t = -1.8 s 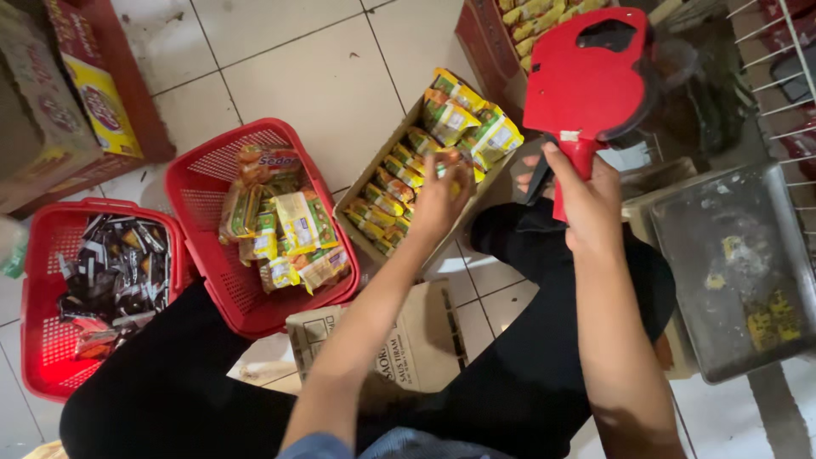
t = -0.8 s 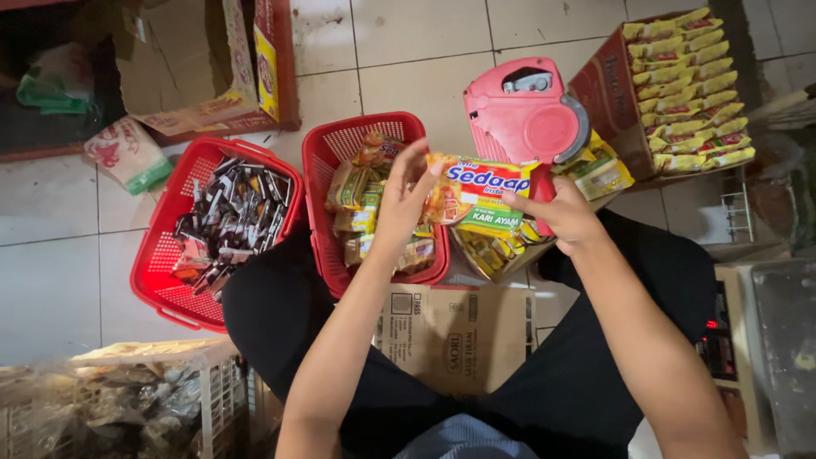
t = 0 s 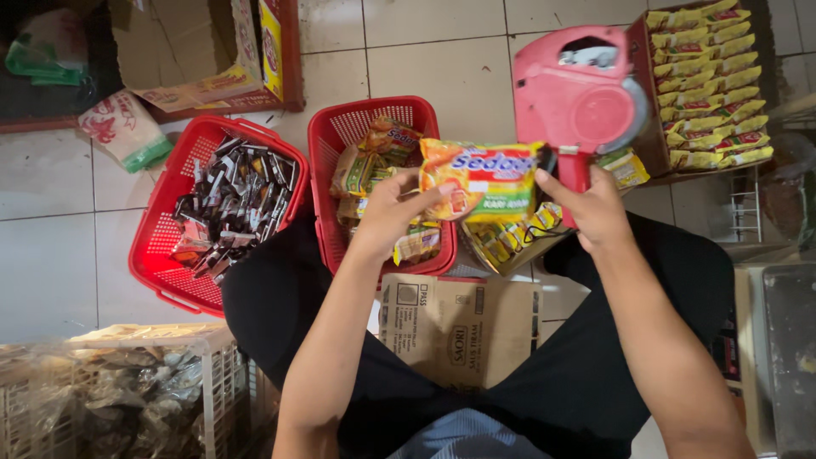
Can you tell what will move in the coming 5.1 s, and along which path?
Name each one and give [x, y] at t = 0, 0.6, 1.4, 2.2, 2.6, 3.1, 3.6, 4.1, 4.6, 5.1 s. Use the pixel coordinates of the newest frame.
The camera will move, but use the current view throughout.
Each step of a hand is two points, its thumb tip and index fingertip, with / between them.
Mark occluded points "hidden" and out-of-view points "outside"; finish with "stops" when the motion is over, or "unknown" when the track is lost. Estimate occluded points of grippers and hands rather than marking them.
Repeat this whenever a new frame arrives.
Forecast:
red price label gun: [578, 96] [523, 151] [515, 152] [764, 113] outside [800, 120] [644, 109] [593, 106] [600, 101] [601, 105]
yellow Sedaap noodle packet: [478, 181] [437, 155] [389, 139] [431, 156] [431, 156] [431, 156] hidden hidden hidden hidden
yellow Sedaap noodle packet: [608, 135] [608, 135] [608, 135] [608, 135] [608, 135] [602, 147] [526, 187] [496, 176] [496, 181] [471, 166]
left hand: [443, 191]/[441, 178] [421, 167]/[412, 164] [383, 159]/[363, 144] [551, 218]/[557, 194] [600, 178]/[629, 139] [607, 182]/[609, 167] [514, 216]/[504, 213] [486, 198]/[449, 146] [469, 192]/[468, 189] [451, 181]/[446, 171]
right hand: [538, 176]/[543, 162] [508, 221]/[506, 207] [513, 218]/[524, 201] [698, 170]/[699, 164] [767, 185]/[762, 177] [738, 178]/[731, 172] [625, 173]/[614, 165] [553, 190]/[554, 164] [557, 187]/[561, 162] [562, 184]/[560, 175]

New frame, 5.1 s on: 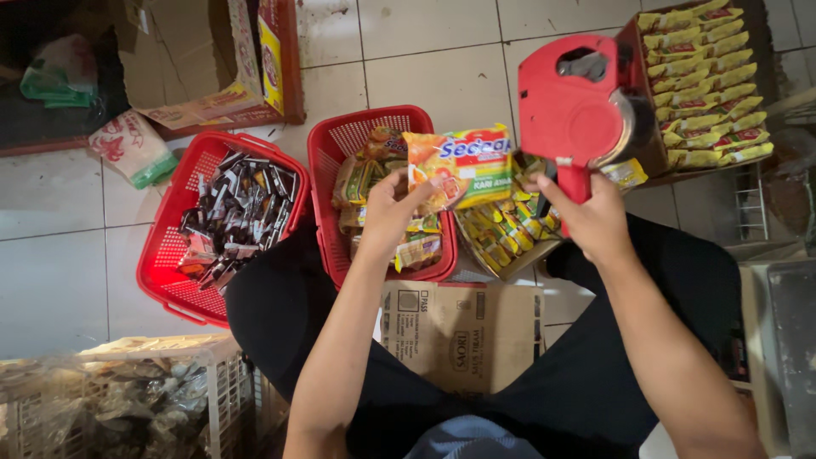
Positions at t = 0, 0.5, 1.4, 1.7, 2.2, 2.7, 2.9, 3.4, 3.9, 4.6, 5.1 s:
red price label gun: [578, 105] [509, 157] [514, 153] [586, 123] [796, 128] outside outside [805, 107] [629, 106] [553, 91] [542, 105]
yellow Sedaap noodle packet: [459, 168] [422, 156] [394, 166] [393, 180] stops
yellow Sedaap noodle packet: [624, 173] [624, 173] [624, 173] [624, 173] [624, 173] [615, 155] [605, 160] [599, 175] [485, 197] [489, 189] [481, 197]
left hand: [434, 182]/[431, 173] [417, 169]/[405, 167] [400, 181]/[377, 165] [459, 203]/[447, 180] [618, 207]/[631, 171] [643, 181]/[646, 160] [640, 175]/[629, 164] [589, 206]/[606, 179] [463, 237]/[470, 204] [436, 188]/[419, 149] [417, 174]/[433, 179]
right hand: [543, 182]/[542, 174] [498, 224]/[497, 210] [514, 217]/[523, 201] [573, 190]/[571, 188] [729, 180]/[727, 176] [765, 166]/[759, 162] [765, 165]/[760, 160] [731, 160]/[729, 155] [608, 168]/[600, 165] [526, 174]/[527, 154] [521, 185]/[518, 169]

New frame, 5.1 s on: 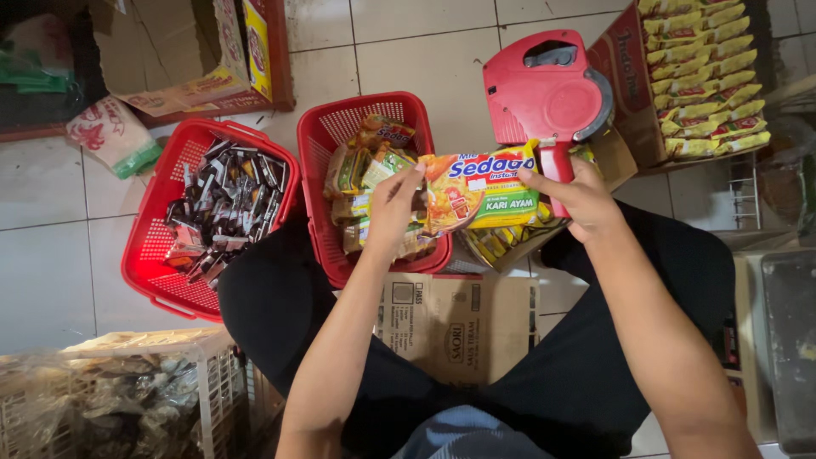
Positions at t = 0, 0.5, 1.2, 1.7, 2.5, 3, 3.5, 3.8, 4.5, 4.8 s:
red price label gun: [546, 93] [565, 84] [562, 105] [446, 159] [520, 127] [726, 87] outside outside [626, 103] [531, 124]
yellow Sedaap noodle packet: [481, 189] [478, 179] [414, 141] [396, 164] [405, 179] [394, 171] stops
yellow Sedaap noodle packet: [585, 113] [585, 113] [585, 113] [585, 113] [585, 113] [585, 113] [585, 113] [575, 122] [520, 192] [495, 199]
left hand: [417, 167]/[433, 171] [437, 180]/[441, 185] [401, 164]/[397, 149] [400, 171]/[388, 158] [419, 199]/[396, 165] [509, 229]/[510, 189] [590, 165]/[629, 128] [580, 163]/[604, 139] [519, 238]/[536, 217] [500, 260]/[524, 243]
right hand: [524, 176]/[521, 159] [533, 172]/[532, 152] [534, 181]/[536, 179] [457, 219]/[463, 204] [520, 189]/[516, 186] [676, 137]/[668, 133] [760, 146]/[747, 146] [770, 140]/[753, 141] [614, 145]/[603, 144] [546, 156]/[529, 158]

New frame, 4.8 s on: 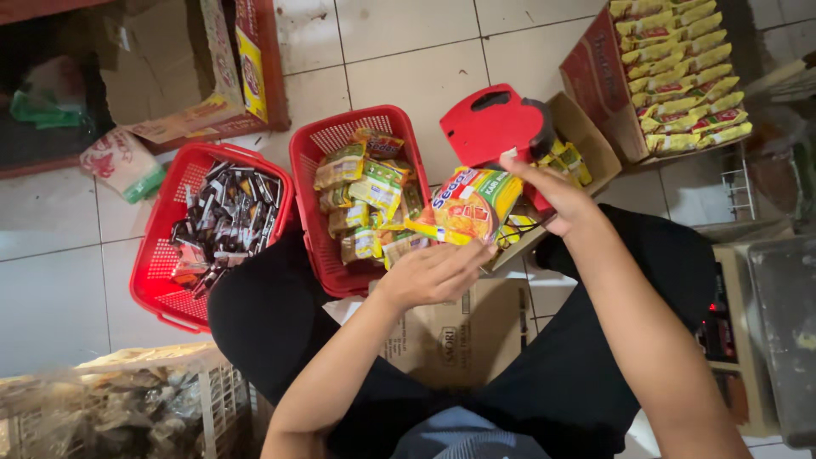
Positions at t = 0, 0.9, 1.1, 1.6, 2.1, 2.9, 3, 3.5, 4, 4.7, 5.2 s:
red price label gun: [497, 130] [525, 74] [519, 75] [523, 85] [468, 156] [479, 135] [496, 123] [588, 97] [628, 98] stops
yellow Sedaap noodle packet: [469, 204] [450, 165] [446, 167] [449, 172] [392, 147] [358, 189] [380, 181] [384, 173] stops
left hand: [470, 263]/[488, 246] [389, 170]/[400, 171] [377, 168]/[391, 164] [410, 186]/[407, 175] [373, 168]/[360, 159] [353, 198]/[329, 188] [375, 205]/[354, 189] [480, 232]/[490, 205] [501, 238]/[515, 212] [516, 218]/[514, 210] [508, 230]/[504, 219]
right hand: [512, 161]/[499, 164] [487, 178]/[491, 142] [485, 180]/[490, 141] [488, 175]/[507, 141] [462, 219]/[459, 208] [483, 198]/[488, 191] [493, 186]/[489, 188] [562, 150]/[558, 145] [601, 149]/[598, 142] stops

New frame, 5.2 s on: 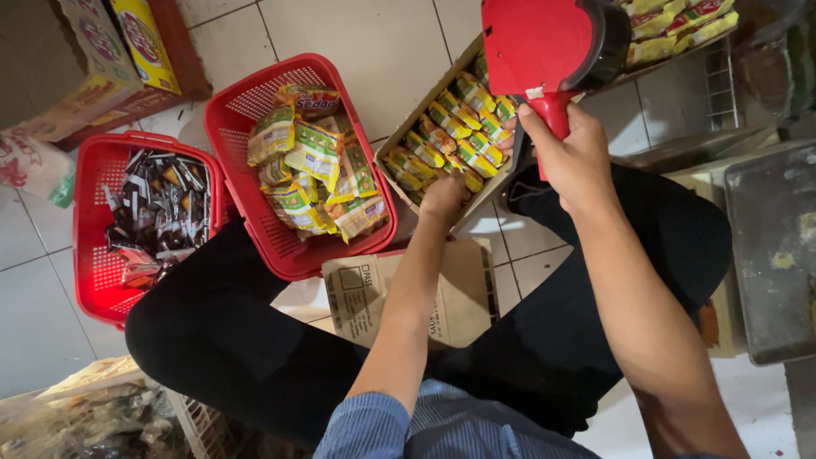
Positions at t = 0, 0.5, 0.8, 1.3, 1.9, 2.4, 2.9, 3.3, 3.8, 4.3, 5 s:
red price label gun: [551, 45] [560, 43] [546, 43] [414, 65] [375, 79] [385, 37] [397, 36] [361, 114] [318, 148] [359, 122] [542, 56]
yellow Sedaap noodle packet: [464, 176] [451, 185] [432, 186] [326, 187] [370, 155] [379, 159] [370, 154] [303, 119] [308, 144] [247, 155] [283, 180]
left hand: [461, 193]/[456, 182] [446, 200]/[457, 177] [404, 218]/[421, 192] [283, 204]/[281, 198] [271, 189]/[261, 179] [294, 189]/[300, 161] [298, 198]/[299, 170] [247, 176]/[236, 156] [265, 177]/[247, 157] [218, 191]/[181, 179] [451, 198]/[458, 172]
right hand: [524, 112]/[524, 108] [530, 112]/[525, 105] [517, 110]/[515, 105] [410, 141]/[414, 132] [395, 148]/[393, 137] [390, 160]/[393, 123] [394, 132]/[401, 117] [373, 195]/[372, 184] [346, 218]/[343, 201] [375, 193]/[381, 180] [516, 118]/[522, 114]

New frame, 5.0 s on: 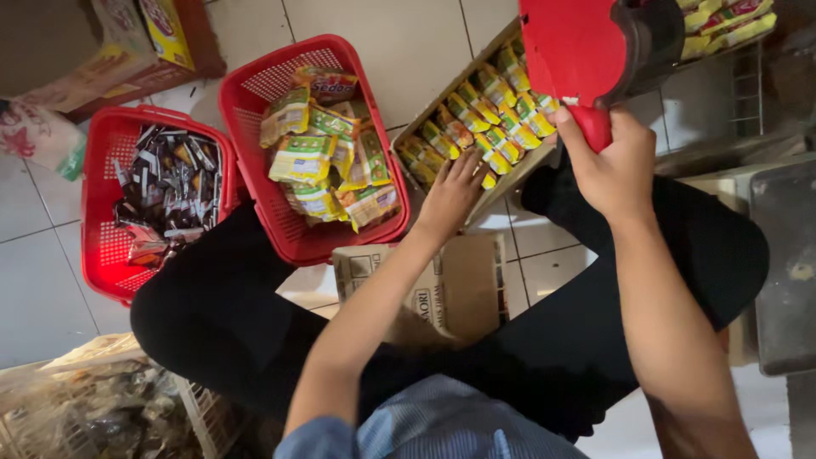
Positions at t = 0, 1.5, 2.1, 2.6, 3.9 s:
red price label gun: [593, 48] [468, 51] [477, 18] [475, 19] [381, 125]
yellow Sedaap noodle packet: hidden [422, 163] [421, 166] [412, 164] [303, 139]
left hand: [475, 193]/[484, 167] [370, 214]/[367, 213] [324, 158]/[351, 146] [353, 167]/[362, 148] [314, 155]/[308, 156]
right hand: [560, 112]/[564, 109] [508, 111]/[481, 112] [461, 126]/[454, 107] [453, 127]/[460, 98] [395, 199]/[393, 181]

